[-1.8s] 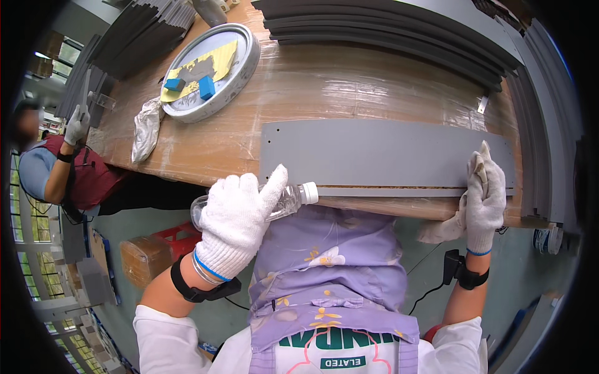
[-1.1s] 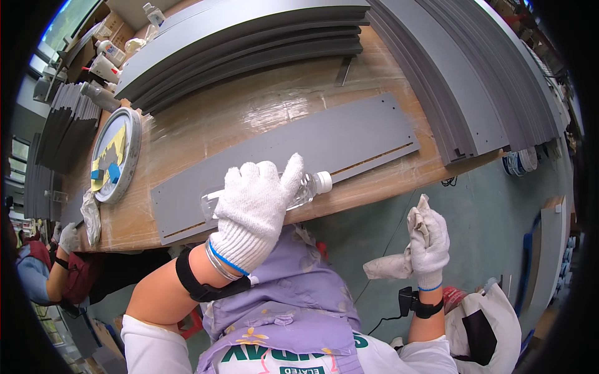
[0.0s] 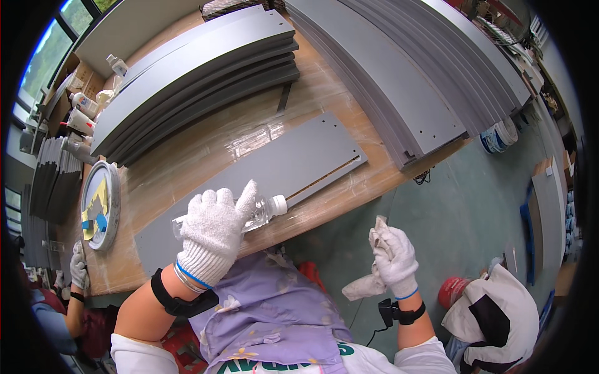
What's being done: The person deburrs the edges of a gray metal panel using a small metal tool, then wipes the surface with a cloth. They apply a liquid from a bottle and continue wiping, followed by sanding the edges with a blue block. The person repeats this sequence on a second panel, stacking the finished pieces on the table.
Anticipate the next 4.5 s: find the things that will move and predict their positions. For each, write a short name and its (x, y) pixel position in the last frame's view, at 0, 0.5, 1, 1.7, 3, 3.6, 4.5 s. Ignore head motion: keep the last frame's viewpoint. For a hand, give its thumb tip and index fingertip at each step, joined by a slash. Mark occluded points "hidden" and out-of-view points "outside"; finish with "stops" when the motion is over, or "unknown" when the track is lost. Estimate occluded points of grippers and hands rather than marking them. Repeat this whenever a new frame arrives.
clear plastic bottle with white cap: (245, 216) (129, 163) stops
stained off-white cloth: (373, 275) (371, 263) (361, 195) (226, 237) (168, 272) (189, 266) (259, 253)
long gray grooved panel: (257, 187) (257, 187) (258, 206) (269, 208) (258, 191) (258, 190) (244, 201)
left hand: (241, 219)/(250, 182) (142, 161)/(124, 146) (145, 239)/(142, 228) (147, 238)/(145, 228) (154, 230)/(152, 220) (153, 230)/(151, 219) (163, 269)/(156, 257)
right hand: (377, 251)/(381, 230) (380, 228)/(381, 208) (350, 167)/(355, 152) (241, 249)/(230, 238) (179, 281)/(168, 273) (195, 277)/(186, 269) (233, 199)/(232, 190)

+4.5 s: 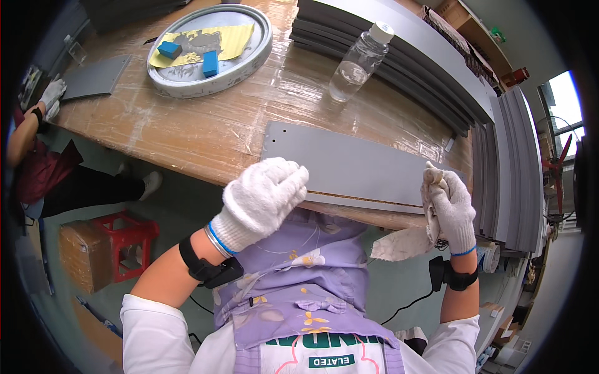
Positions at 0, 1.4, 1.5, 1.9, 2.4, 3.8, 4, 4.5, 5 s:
stained off-white cloth: (416, 234) (258, 152) (315, 165) (304, 171) (417, 204) (439, 239) (439, 220) (456, 255) (436, 217)
long gray grooved panel: (365, 172) (384, 160) (380, 163) (372, 167) (366, 176) (365, 188) stops
left hand: (295, 190)/(301, 171) (342, 220)/(353, 190) (341, 223)/(352, 195) (337, 223)/(342, 188) (317, 219)/(330, 196) (356, 220)/(371, 168) (355, 220)/(374, 169) (363, 221)/(372, 169) (359, 198)/(368, 163)
right hand: (432, 188)/(428, 179) (263, 159)/(260, 146) (260, 183)/(259, 170) (248, 208)/(235, 193) (433, 160)/(439, 153) (444, 228)/(445, 219) (449, 192)/(449, 189) (465, 225)/(467, 216) (441, 202)/(445, 196)

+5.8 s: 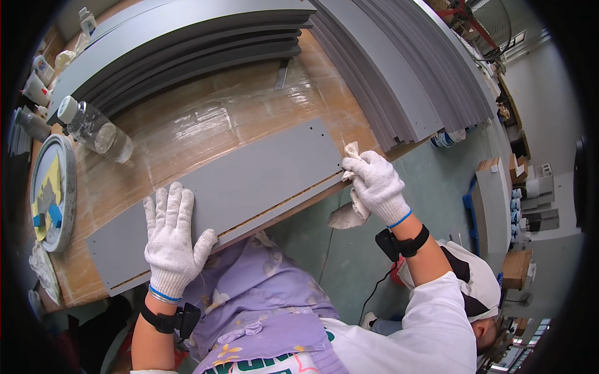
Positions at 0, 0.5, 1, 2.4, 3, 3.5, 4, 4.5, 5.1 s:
stained off-white cloth: (352, 198) (357, 197) (352, 195) (376, 214) (349, 195) (353, 191) (377, 226) (210, 203) (271, 190)
long gray grooved panel: (222, 201) (223, 201) (222, 202) (226, 200) (226, 202) (223, 202) (225, 202) (209, 195) (209, 195)
left hand: (206, 233)/(185, 192) (206, 233)/(185, 191) (205, 234)/(185, 192) (203, 234)/(184, 192) (206, 236)/(185, 193) (208, 236)/(185, 194) (210, 235)/(185, 194) (120, 237)/(120, 197) (104, 285)/(107, 273)
right hand: (357, 179)/(350, 169) (359, 180)/(351, 170) (357, 180)/(351, 171) (378, 180)/(371, 169) (346, 165)/(347, 160) (350, 174)/(346, 165) (367, 200)/(363, 194) (181, 225)/(182, 181) (261, 153)/(285, 117)

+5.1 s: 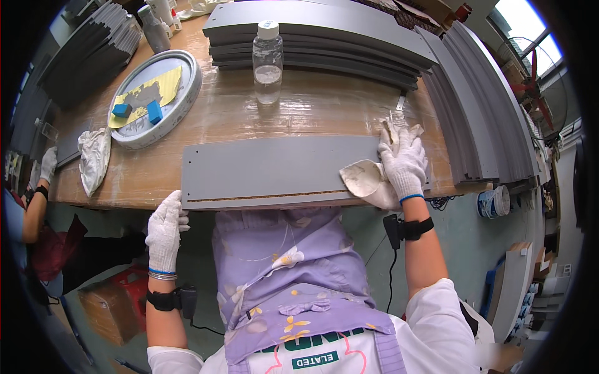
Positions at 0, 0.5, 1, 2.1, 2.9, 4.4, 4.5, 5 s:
stained off-white cloth: (376, 176) (243, 197) (461, 193) (328, 81) stops
long gray grooved panel: (309, 170) (309, 170) (309, 170) (294, 172) (278, 190) (306, 184) (315, 186) (323, 188)
blue sanding block: (153, 111) (153, 111) (153, 111) (153, 111) (155, 109) (156, 203) (161, 237) (168, 238)
left hand: (170, 200)/(175, 192) (150, 215)/(157, 208) (177, 206)/(172, 196) (178, 215)/(180, 212) (246, 220)/(263, 217) (263, 208)/(285, 215) (260, 214)/(284, 212) (268, 210)/(287, 208)
right hand: (375, 148)/(396, 130) (230, 211)/(208, 188) (470, 181)/(469, 171) (409, 155)/(416, 147) (159, 118)/(179, 100) (186, 195)/(157, 191) (190, 226)/(161, 222) (194, 221)/(163, 223)

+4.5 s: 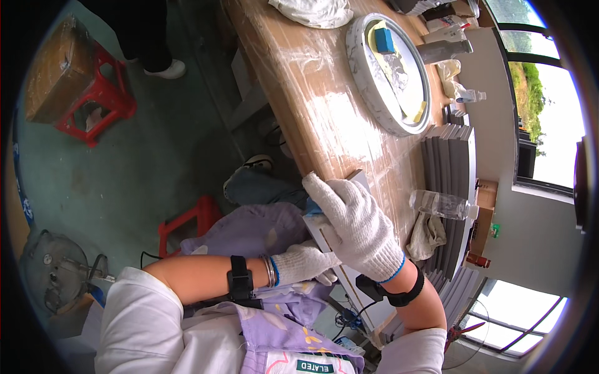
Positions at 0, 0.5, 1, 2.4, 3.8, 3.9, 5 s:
long gray grooved panel: (363, 271) (362, 275) (358, 252) (351, 246) (351, 266) (350, 266) (330, 263)
blue sanding block: (314, 205) (310, 210) (367, 172) (380, 164) (405, 286) (406, 286) (405, 307)
left hand: (340, 257)/(337, 264) (342, 258)/(338, 262) (344, 259)/(335, 264) (333, 259)/(329, 262) (319, 247)/(322, 253) (319, 245)/(321, 252) (313, 219)/(308, 220)
right hand: (326, 221)/(313, 179) (327, 218)/(309, 179) (368, 180)/(359, 148) (375, 169)/(384, 145) (401, 284)/(409, 278) (400, 282)/(408, 276) (401, 305)/(409, 298)

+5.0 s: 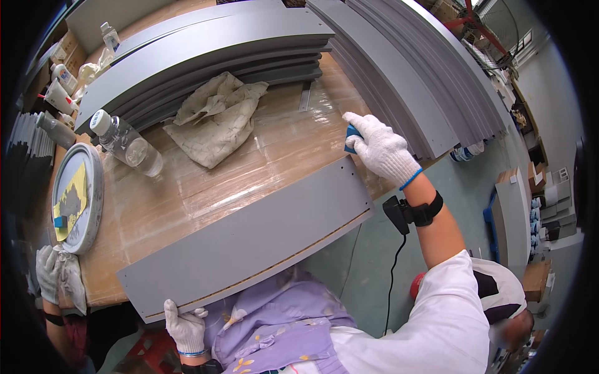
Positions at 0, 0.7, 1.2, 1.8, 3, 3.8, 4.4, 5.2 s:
long gray grooved panel: (255, 243) (256, 238) (254, 235) (251, 232) (251, 232) (235, 242) (201, 258) (225, 244)
blue sanding block: (353, 138) (363, 159) (361, 158) (385, 202) (348, 237) (237, 295) (148, 321) (370, 241)
left hand: (163, 299)/(173, 292) (158, 298)/(168, 293) (156, 296)/(166, 293) (155, 294)/(162, 292) (163, 292)/(172, 287) (137, 315)/(141, 295) (126, 314)/(150, 290) (146, 291)/(133, 274)
right hand: (351, 140)/(347, 120) (364, 161)/(364, 140) (365, 162)/(364, 142) (388, 208)/(392, 187) (341, 244)/(358, 228) (253, 298)/(235, 293) (171, 335)/(147, 328) (369, 246)/(378, 225)

